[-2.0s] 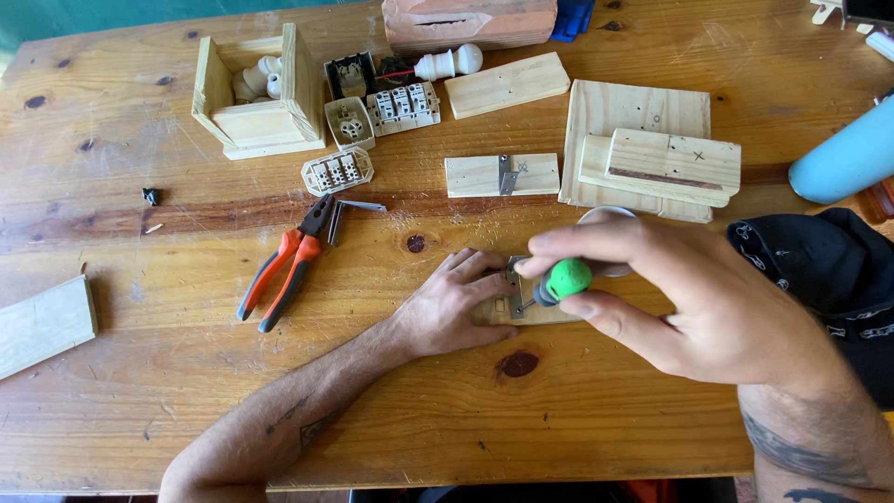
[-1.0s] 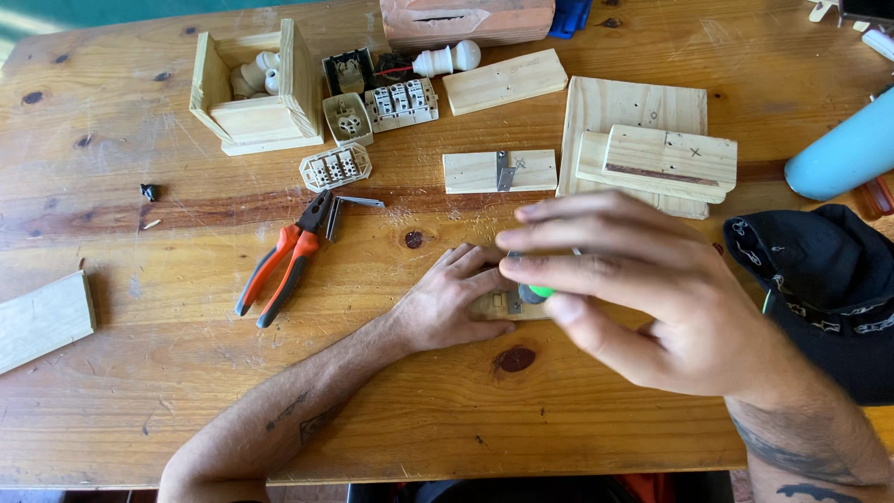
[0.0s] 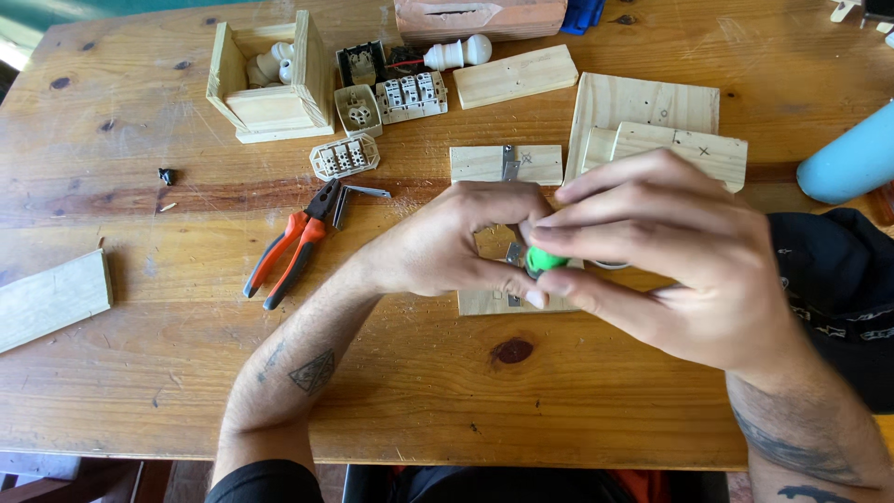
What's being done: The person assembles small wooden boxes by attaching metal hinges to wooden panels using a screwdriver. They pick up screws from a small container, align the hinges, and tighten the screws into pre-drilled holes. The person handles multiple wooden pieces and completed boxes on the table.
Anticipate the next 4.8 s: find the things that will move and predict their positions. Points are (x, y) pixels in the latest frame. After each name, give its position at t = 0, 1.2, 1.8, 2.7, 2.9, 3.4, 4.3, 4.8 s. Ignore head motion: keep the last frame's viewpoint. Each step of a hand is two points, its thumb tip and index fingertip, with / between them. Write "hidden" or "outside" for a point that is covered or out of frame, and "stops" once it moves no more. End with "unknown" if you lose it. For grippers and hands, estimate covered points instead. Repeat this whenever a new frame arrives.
green and black screwdriver: (542, 260) (541, 250) (544, 270) (532, 263) (489, 199) (502, 225) (399, 195) (377, 176)
metal angle bracket: (513, 277) (513, 277) (513, 277) (513, 277) (513, 277) (514, 275) (360, 240) (379, 197)
left hand: (542, 298)/(545, 253) (529, 276)/(550, 246) (525, 274)/(546, 238) (535, 305)/(553, 269) (500, 258)/(533, 208) (513, 255)/(519, 225) (385, 200)/(396, 191) (353, 187)/(366, 166)
right hand: (538, 277)/(543, 240) (527, 274)/(530, 229) (524, 283)/(515, 239) (514, 295)/(508, 227) (554, 250)/(559, 194) (523, 304)/(518, 288) (609, 206)/(620, 211) (588, 227)/(596, 226)

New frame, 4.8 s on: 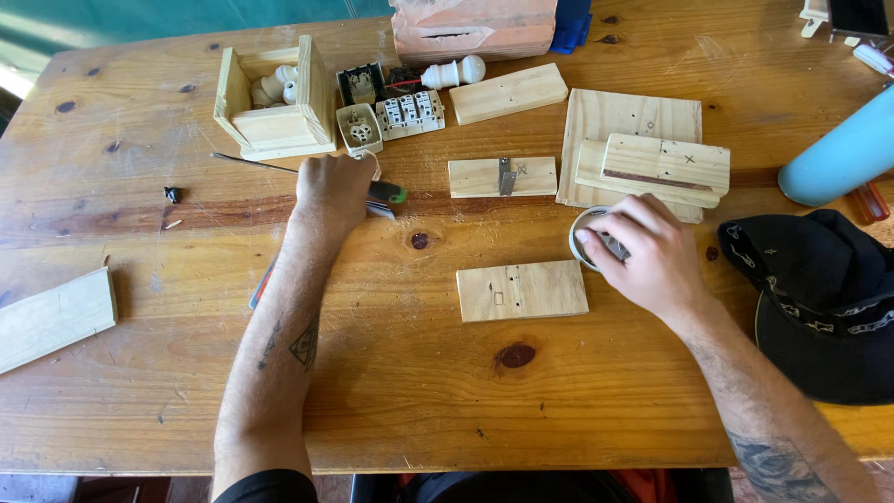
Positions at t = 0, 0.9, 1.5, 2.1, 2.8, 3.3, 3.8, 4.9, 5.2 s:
green and black screwdriver: (377, 191) (394, 170) (310, 214) (319, 230) (450, 268) (479, 234) (494, 232) (509, 231) (515, 229)
small wooden panel with square mark: (522, 291) (636, 154) (666, 158) stops
small wooden panel with X mark: (501, 176) (501, 176) (484, 183) (496, 226) (498, 311) (498, 308) (498, 309) (493, 303) (493, 303)
metal angle bracket: (379, 211) hidden hidden hidden (352, 200) stops
metal angle bracket: (506, 176) (506, 176) (498, 181) (502, 211) (492, 297) (498, 307) (498, 306) (489, 300) (489, 300)
left hand: (354, 202)/(366, 182) (387, 161)/(393, 145) (361, 249)/(347, 172) (373, 272)/(361, 185) (476, 333)/(450, 296) (514, 285)/(485, 263) (526, 275)/(490, 258) (526, 262)/(499, 264) (530, 260)/(516, 264)
right hand: (583, 234)/(590, 233) (641, 189)/(645, 145) (505, 177)/(525, 157) (509, 187)/(507, 173) (500, 289)/(498, 259) (504, 335)/(523, 294) (504, 333)/(516, 280) (457, 243)/(500, 206) (467, 231)/(523, 212)

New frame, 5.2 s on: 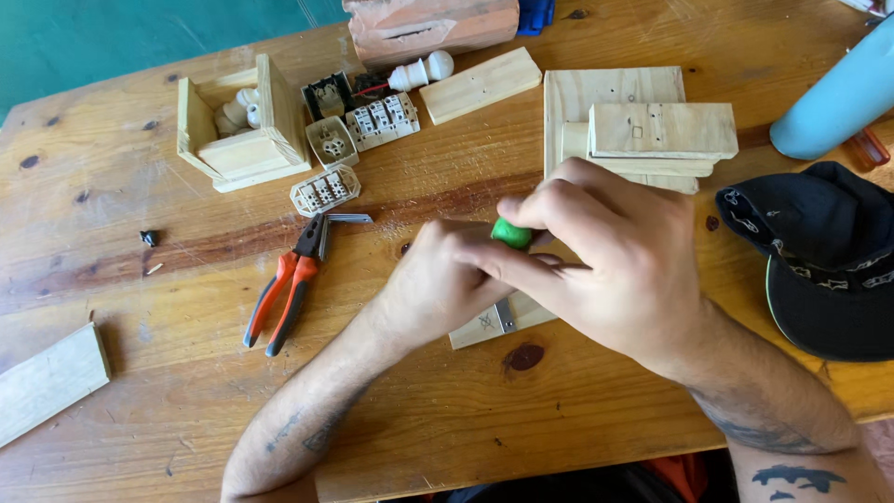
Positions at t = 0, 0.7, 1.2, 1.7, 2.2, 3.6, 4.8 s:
green and black screwdriver: (511, 235) (482, 256) (508, 256) (514, 257) (503, 280) (508, 303) (509, 311)
left hand: (531, 263)/(517, 268) (507, 288)/(524, 198) (494, 260)/(497, 199) (500, 288)/(525, 231) (511, 305)/(512, 243) (522, 286)/(531, 261) (460, 230)/(462, 227)
right hand: (460, 248)/(518, 221) (480, 268)/(465, 237) (507, 260)/(491, 231) (512, 271)/(495, 225) (486, 306)/(473, 267) (494, 316)/(475, 277) (471, 340)/(494, 288)

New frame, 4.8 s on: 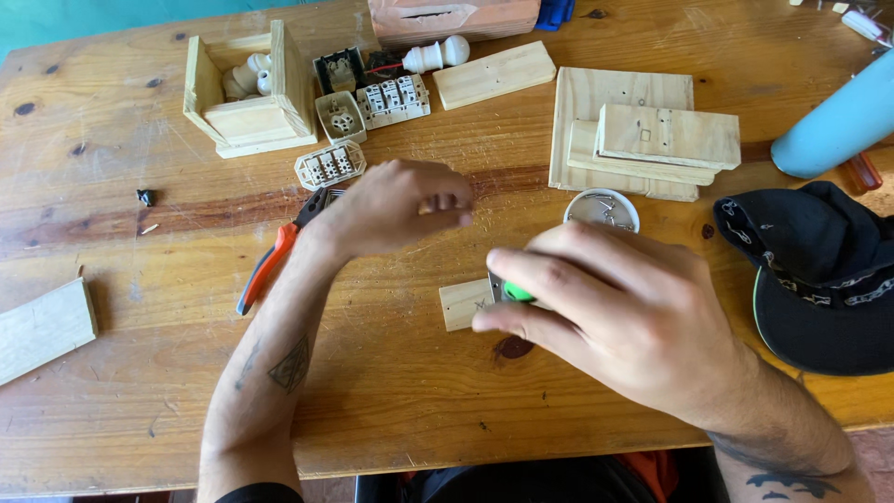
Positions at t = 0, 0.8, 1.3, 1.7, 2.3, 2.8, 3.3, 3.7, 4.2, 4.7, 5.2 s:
green and black screwdriver: (515, 291) (517, 265) (525, 292) (523, 301) (537, 304) (530, 317) (530, 308) (539, 299) (535, 299) (543, 294) (530, 295)
left hand: (465, 215)/(468, 212) (512, 293)/(527, 277) (515, 314)/(534, 292) (522, 320)/(532, 291) (522, 324)/(539, 304) (513, 323)/(529, 307) (515, 334)/(528, 310) (517, 324)/(523, 301) (525, 323)/(538, 290) (524, 329)/(505, 290) (516, 323)/(525, 308)
right hand: (475, 316)/(503, 267) (494, 279)/(534, 264) (508, 308)/(551, 293) (526, 339)/(540, 314) (549, 324)/(540, 297) (535, 327)/(517, 298) (534, 322)/(513, 290) (546, 314)/(525, 275) (542, 322)/(511, 272) (528, 345)/(502, 303) (545, 308)/(517, 279)

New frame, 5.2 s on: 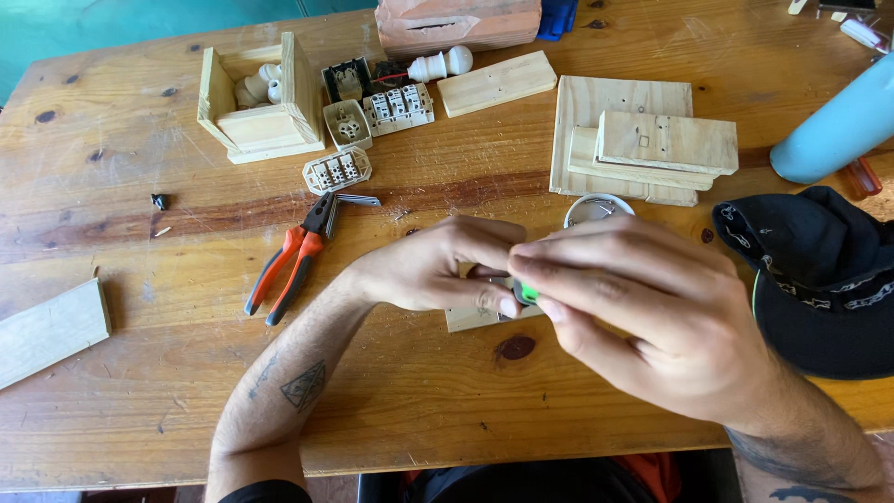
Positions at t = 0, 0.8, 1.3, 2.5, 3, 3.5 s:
green and black screwdriver: (527, 291) (471, 168) (489, 178) (465, 218) (383, 195) (375, 189)
metal angle bracket: (501, 291) (501, 291) (493, 274) (450, 256) (349, 237) (370, 202)
left hand: (513, 318)/(523, 305) (481, 204)/(474, 203) (494, 204)/(480, 203) (439, 216)/(455, 208) (357, 197)/(368, 192) (349, 202)/(351, 191)
right hand: (539, 302)/(513, 273) (512, 303)/(526, 288) (506, 307)/(501, 299) (587, 222)/(596, 212) (578, 235)/(586, 223) (571, 254)/(570, 226)

